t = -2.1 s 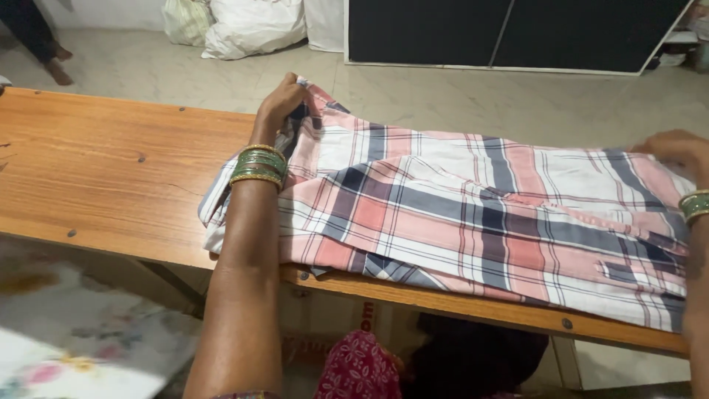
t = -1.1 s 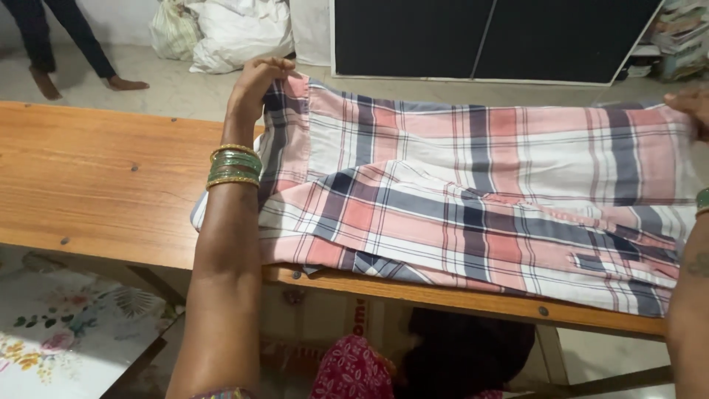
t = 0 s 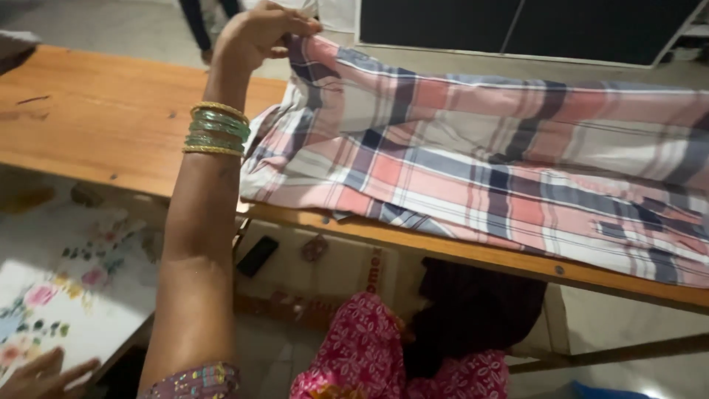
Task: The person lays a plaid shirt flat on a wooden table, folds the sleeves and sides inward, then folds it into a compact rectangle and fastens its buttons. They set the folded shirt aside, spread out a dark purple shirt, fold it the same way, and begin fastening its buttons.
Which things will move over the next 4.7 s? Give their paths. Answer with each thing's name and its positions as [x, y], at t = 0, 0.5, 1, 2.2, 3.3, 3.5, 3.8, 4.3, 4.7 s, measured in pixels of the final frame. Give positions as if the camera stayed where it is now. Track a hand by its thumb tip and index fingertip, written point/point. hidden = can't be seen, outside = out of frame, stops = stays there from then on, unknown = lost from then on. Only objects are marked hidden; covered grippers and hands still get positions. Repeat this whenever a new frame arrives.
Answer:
pink, white and navy plaid shirt: [476, 161] [483, 183] [493, 196] [483, 207] [485, 153] [486, 164] [477, 173] [478, 172] [466, 168]
left hand: [311, 26]/[315, 25] [286, 112]/[290, 105] [277, 159]/[274, 144] [260, 162]/[266, 149] outside [345, 16]/outside [352, 29]/[352, 10] [343, 17]/[347, 10] [354, 14]/outside

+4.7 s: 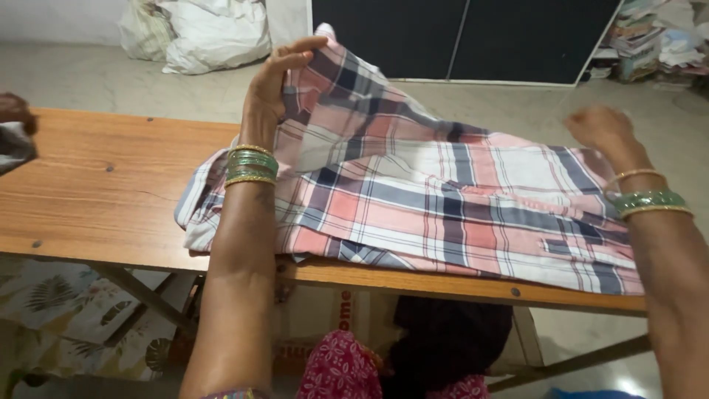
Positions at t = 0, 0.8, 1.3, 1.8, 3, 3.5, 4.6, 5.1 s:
left hand: [306, 54]/[323, 35] [281, 62]/[283, 39] [276, 43]/[280, 18] [234, 122]/[246, 118] [432, 195]/[420, 156] [540, 201]/[525, 165] [581, 226]/[570, 195] [544, 227]/[524, 185]
right hand: [563, 119]/[570, 119] [536, 137]/[544, 133] [642, 136]/[636, 131] [692, 186]/[681, 178] [596, 161]/[617, 158] [667, 178]/[678, 179] [626, 172]/[652, 156] [572, 166]/[586, 154]

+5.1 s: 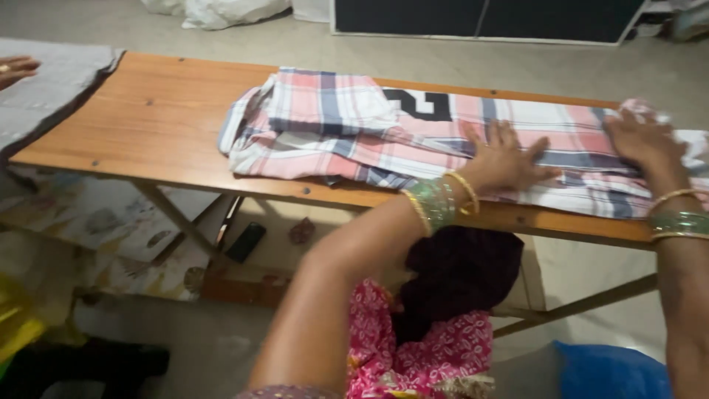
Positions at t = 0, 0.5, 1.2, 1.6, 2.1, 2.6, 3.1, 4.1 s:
pink, white and navy plaid shirt: [449, 146] [448, 145] [448, 162] [451, 159] [458, 144] [448, 139] [456, 141] [463, 152]
left hand: [564, 176]/[547, 135] [323, 63]/[304, 62] [288, 39]/[261, 51] [289, 30]/[285, 37] [479, 122]/[481, 117] [384, 72]/[380, 78] [314, 96]/[325, 83] [300, 109]/[306, 95]
right hand: [603, 120]/[620, 108] [660, 129]/[687, 141] [644, 144]/[651, 149] [657, 136]/[667, 145] [654, 122]/[667, 137] [671, 108]/[669, 104] [637, 150]/[643, 152] [688, 122]/[699, 119]

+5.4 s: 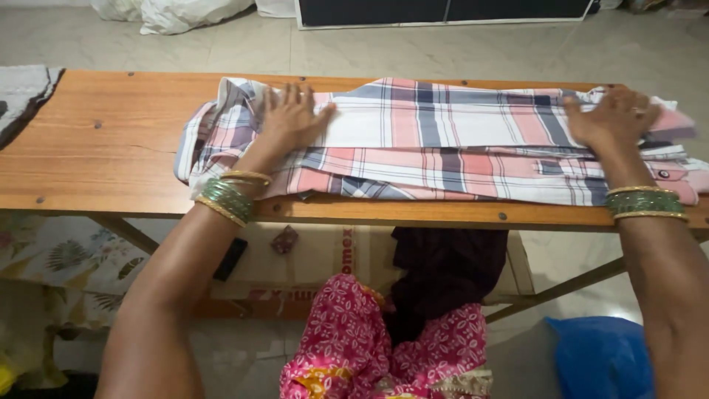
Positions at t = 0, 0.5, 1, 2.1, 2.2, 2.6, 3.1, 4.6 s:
pink, white and navy plaid shirt: [438, 142] [417, 135] [424, 132] [413, 122] [408, 123] [401, 120] [395, 114] [363, 125]
left hand: [340, 106]/[310, 81] [259, 96]/[241, 94] [242, 80]/[217, 37] [241, 146]/[228, 141] [255, 139]/[244, 128] [498, 108]/[474, 71] [562, 144]/[547, 106] [412, 91]/[398, 90]

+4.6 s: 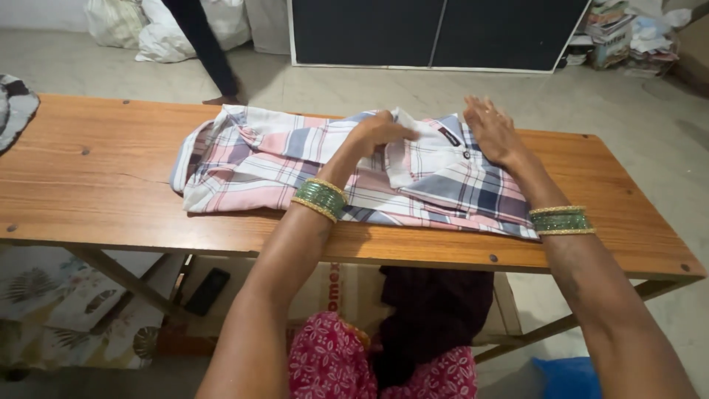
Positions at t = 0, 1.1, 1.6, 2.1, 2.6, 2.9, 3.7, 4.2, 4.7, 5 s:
pink, white and navy plaid shirt: [366, 168] [365, 170] [369, 170] [366, 173] [369, 171] [369, 169] [377, 163] [374, 163] [344, 165] [337, 169]
left hand: [417, 139]/[402, 136] [401, 131]/[369, 106] [360, 86]/[327, 63] [438, 143]/[407, 115] [386, 134]/[344, 102] [348, 131]/[304, 99] [246, 122]/[216, 115] [243, 147]/[199, 139] [186, 135]/[166, 128] [180, 149]/[134, 136]
right hand: [463, 112]/[461, 109] [450, 133]/[455, 118] [451, 133]/[453, 115] [454, 132]/[460, 116] [451, 133]/[458, 119] [448, 132]/[456, 119] [445, 129]/[454, 120] [452, 128]/[462, 116] [413, 128]/[429, 121] [412, 124]/[418, 113]

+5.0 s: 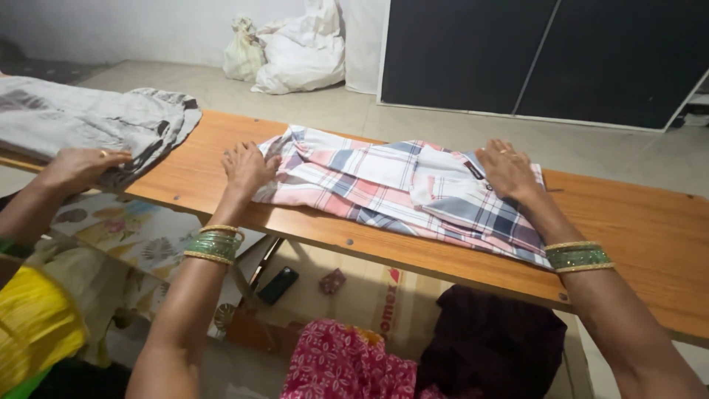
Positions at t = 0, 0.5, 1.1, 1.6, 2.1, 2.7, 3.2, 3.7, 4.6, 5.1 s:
pink, white and navy plaid shirt: [401, 188] [393, 187] [386, 186] [396, 188] [391, 185] [386, 183] [388, 182] [389, 181] [390, 187] [386, 181]
left hand: [277, 156]/[247, 143] [438, 132]/[410, 146] [440, 147]/[422, 132] [434, 156]/[441, 142] [436, 161]/[439, 159] [434, 154]/[434, 157] [438, 143]/[452, 132] [444, 121]/[451, 131] [436, 139]/[434, 147] [419, 122]/[418, 132]
right hand: [477, 155]/[484, 147] [507, 142]/[502, 149] [459, 162]/[470, 142] [471, 156]/[475, 159] [467, 154]/[471, 152] [466, 125]/[460, 133] [436, 217]/[432, 199] [453, 162]/[462, 114] [488, 144]/[492, 134] [493, 136]/[495, 137]

